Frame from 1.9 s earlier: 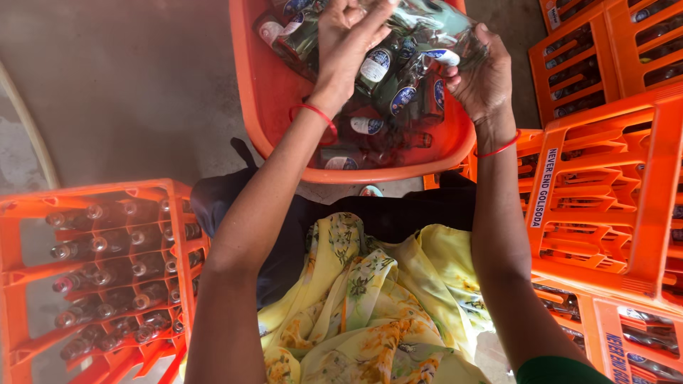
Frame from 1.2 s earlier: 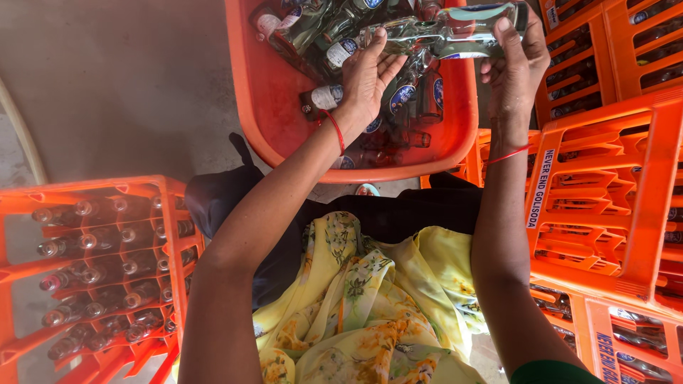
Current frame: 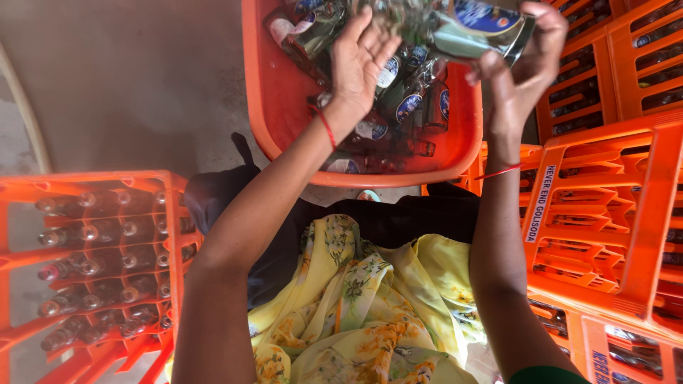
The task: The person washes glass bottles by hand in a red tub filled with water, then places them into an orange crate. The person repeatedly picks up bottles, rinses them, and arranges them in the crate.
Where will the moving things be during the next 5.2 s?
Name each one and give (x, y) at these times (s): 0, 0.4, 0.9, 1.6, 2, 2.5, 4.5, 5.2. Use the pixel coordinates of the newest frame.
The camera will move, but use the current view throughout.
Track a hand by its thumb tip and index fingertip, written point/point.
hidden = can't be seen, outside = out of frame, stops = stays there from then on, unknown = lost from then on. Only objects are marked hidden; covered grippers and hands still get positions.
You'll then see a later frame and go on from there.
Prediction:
clear glass soda bottle with blue and white label: (459, 27) (434, 34) (437, 29) (334, 94) (310, 111) (308, 112) (398, 63) (419, 58)
left hand: (364, 12)/(376, 11) (398, 19)/outside (387, 11)/outside (315, 44)/(299, 32) (294, 87)/(293, 76) (308, 91)/(291, 66) (327, 21)/(319, 30) (339, 18)/(343, 17)
right hand: (489, 56)/(526, 12) (468, 56)/(427, 50) (485, 49)/(441, 43) (347, 131)/(348, 110) (311, 150)/(317, 147) (303, 144)/(313, 144) (394, 103)/(400, 64) (424, 99)/(440, 43)

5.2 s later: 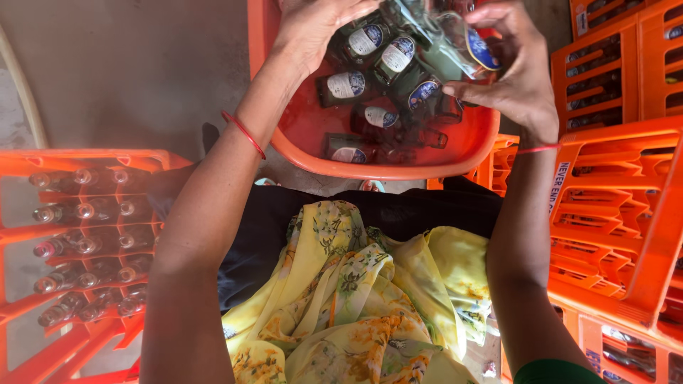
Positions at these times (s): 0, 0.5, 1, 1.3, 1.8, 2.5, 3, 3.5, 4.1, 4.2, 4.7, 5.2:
clear glass soda bottle with blue and white label: (443, 37) (470, 27) (485, 14) (486, 6) (505, 1) (447, 4) outside (486, 9) (495, 13) (492, 11) (454, 20) (498, 13)
right hand: (446, 84)/(469, 21) (469, 63)/(487, 23) (482, 52)/outside (495, 49)/outside (500, 40)/outside (485, 19)/outside (503, 7)/outside (494, 22)/outside (535, 23)/outside (538, 21)/outside (513, 11)/(476, 6) (538, 15)/outside

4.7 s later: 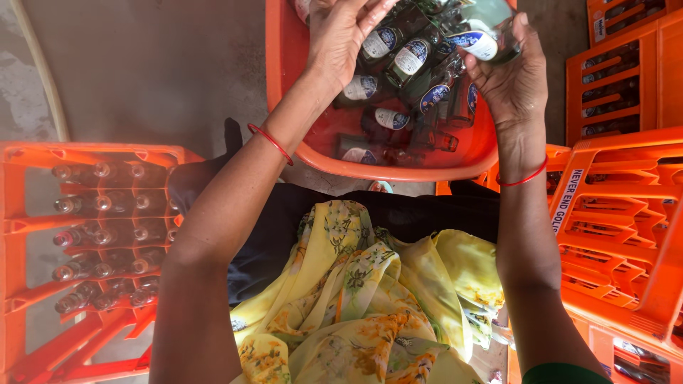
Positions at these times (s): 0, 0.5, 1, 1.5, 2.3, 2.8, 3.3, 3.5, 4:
clear glass soda bottle with blue and white label: (470, 27) (513, 21) (512, 31) (500, 26) (484, 61) (495, 83) (495, 81) (487, 75) (424, 11)
left hand: outside (380, 3)/outside (379, 14)/(383, 8) (397, 6)/(417, 15) (462, 96)/(473, 74) (488, 135)/(507, 127) (487, 138)/(510, 126) (481, 142)/(514, 106) outside
right hand: (528, 19)/(492, 15) (552, 23)/(591, 4) (536, 43)/outside (604, 18)/(577, 11) (523, 22)/(490, 22) (537, 28)/(496, 29) (538, 26)/(500, 29) (535, 30)/(503, 27) (523, 26)/(475, 27)

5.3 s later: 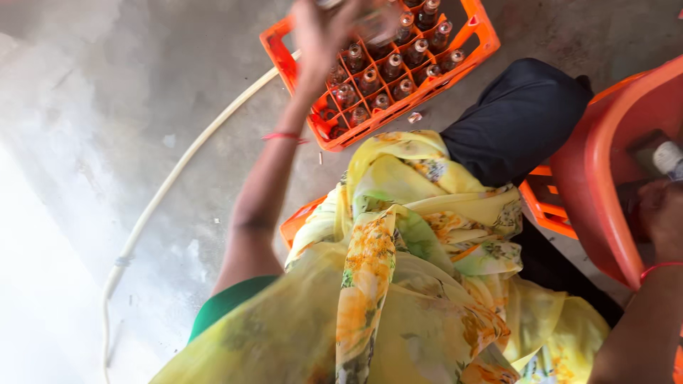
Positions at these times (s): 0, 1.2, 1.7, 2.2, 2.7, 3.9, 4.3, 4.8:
clear glass soda bottle with blue and white label: (363, 16) (344, 139) stops
left hand: outside (345, 43)/(346, 37) (650, 200)/(667, 191) (664, 191)/outside (614, 142)/(628, 128) outside outside (669, 193)/outside
right hand: (634, 189)/(635, 187) (672, 197)/(674, 198) outside outside outside/(670, 123) outside outside outside

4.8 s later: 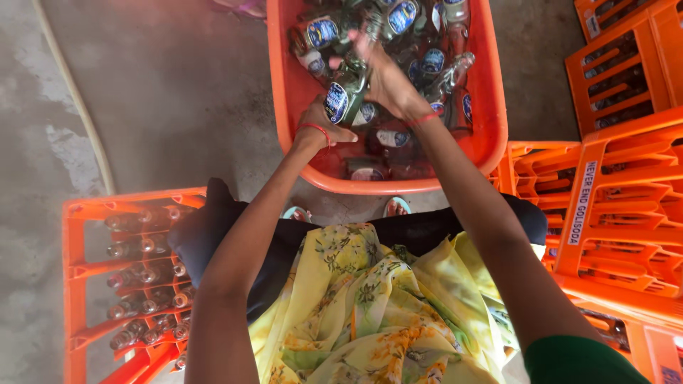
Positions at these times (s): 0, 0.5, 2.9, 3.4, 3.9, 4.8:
clear glass soda bottle with blue and white label: (350, 80) (326, 98) (377, 45) (365, 23) (375, 11) (386, 21)
left hand: (353, 140)/(332, 113) (325, 148)/(317, 126) (356, 14)/(386, 29) outside/(350, 19) outside/(328, 1) outside/(322, 11)
right hand: (364, 50)/(354, 35) (320, 119)/(334, 92) unknown

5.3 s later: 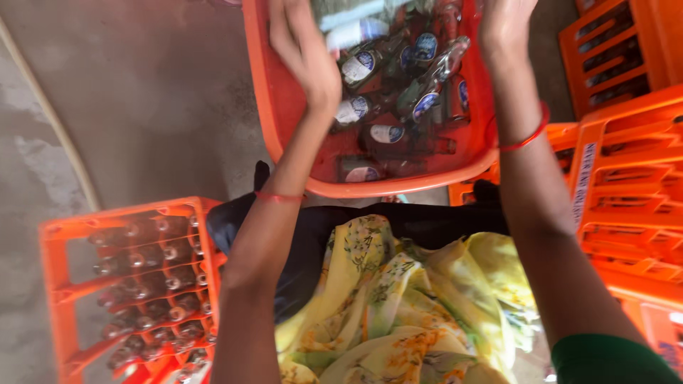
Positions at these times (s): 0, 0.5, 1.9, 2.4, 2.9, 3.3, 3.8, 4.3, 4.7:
clear glass soda bottle with blue and white label: (368, 19) (357, 3) (370, 22) (383, 1) outside outside (351, 31) outside (436, 31)
left hand: (298, 2)/outside (284, 1)/outside outside outside outside outside outside/(315, 6) outside (395, 62)/(431, 84)

